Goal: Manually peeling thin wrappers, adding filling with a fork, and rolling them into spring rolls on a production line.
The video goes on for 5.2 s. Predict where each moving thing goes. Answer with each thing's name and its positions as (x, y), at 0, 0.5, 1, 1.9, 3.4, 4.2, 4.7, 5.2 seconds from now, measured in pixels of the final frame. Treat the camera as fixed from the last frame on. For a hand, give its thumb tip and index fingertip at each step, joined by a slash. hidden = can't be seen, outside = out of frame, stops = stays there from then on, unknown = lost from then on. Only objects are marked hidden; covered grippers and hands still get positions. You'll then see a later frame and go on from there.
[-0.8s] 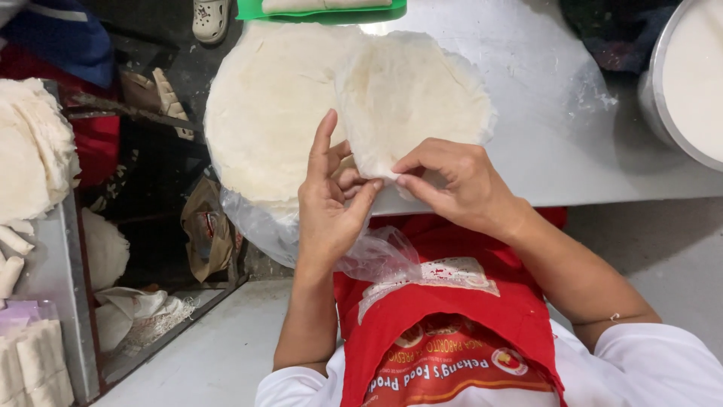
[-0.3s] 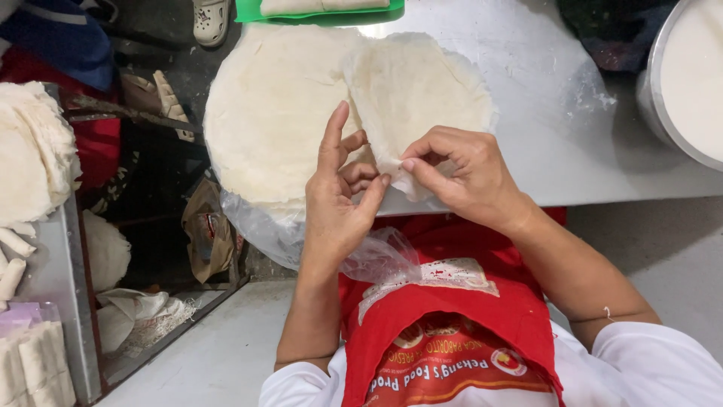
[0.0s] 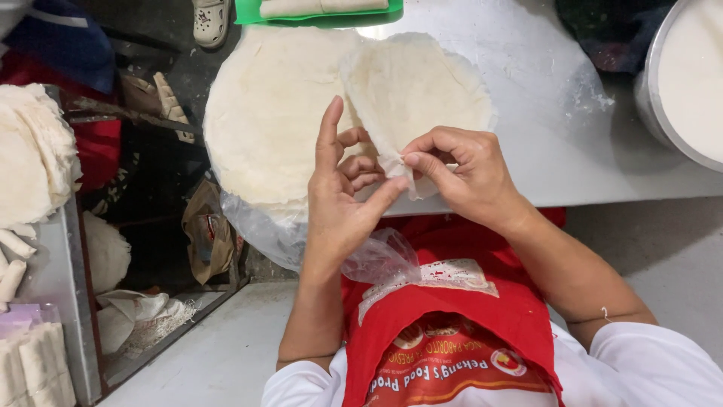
thin round spring roll wrapper: (418, 99) (415, 97) (421, 114) (442, 161) (430, 157) (460, 79) (434, 117) (440, 124)
thin round spring roll wrapper: hidden hidden (400, 117) (396, 177) (289, 122) stops
left hand: (393, 174)/(331, 102) (390, 159)/(330, 95) (388, 161)/(359, 101) (386, 158)/(398, 133) (420, 128)/(413, 113) (415, 97)/(429, 88) (414, 165)/(394, 145) (405, 160)/(388, 120)
right hand: (408, 153)/(403, 161) (405, 150)/(404, 153) (427, 141)/(420, 117) (438, 113)/(427, 100) (425, 51)/(379, 5) (439, 149)/(446, 120) (424, 171)/(427, 167) (437, 158)/(436, 153)

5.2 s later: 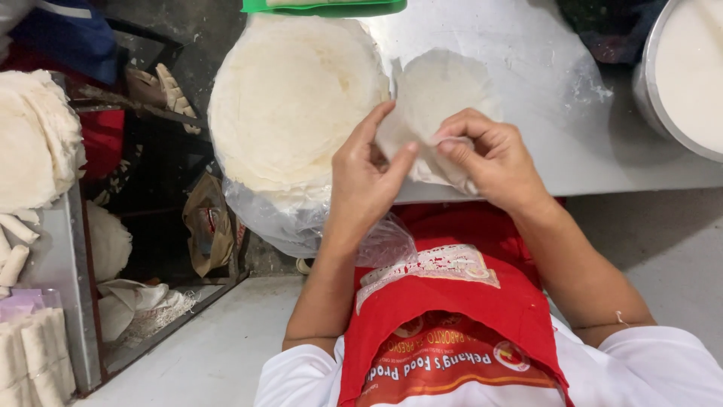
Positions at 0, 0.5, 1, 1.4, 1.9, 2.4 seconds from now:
thin round spring roll wrapper: (441, 113) (440, 134) (446, 139) (448, 149) (505, 105) (504, 99)
thin round spring roll wrapper: hidden (415, 147) (430, 145) (421, 160) (380, 132) (307, 104)
left hand: (406, 148)/(390, 108) (397, 158)/(412, 131) (412, 136)/(424, 99) (417, 128)/(422, 115) (335, 105)/(343, 98) (251, 77)/(221, 52)
right hand: (438, 147)/(436, 143) (456, 124)/(447, 112) (440, 136)/(439, 120) (467, 112)/(461, 95) (553, 50)/(557, 69) (548, 58)/(556, 33)

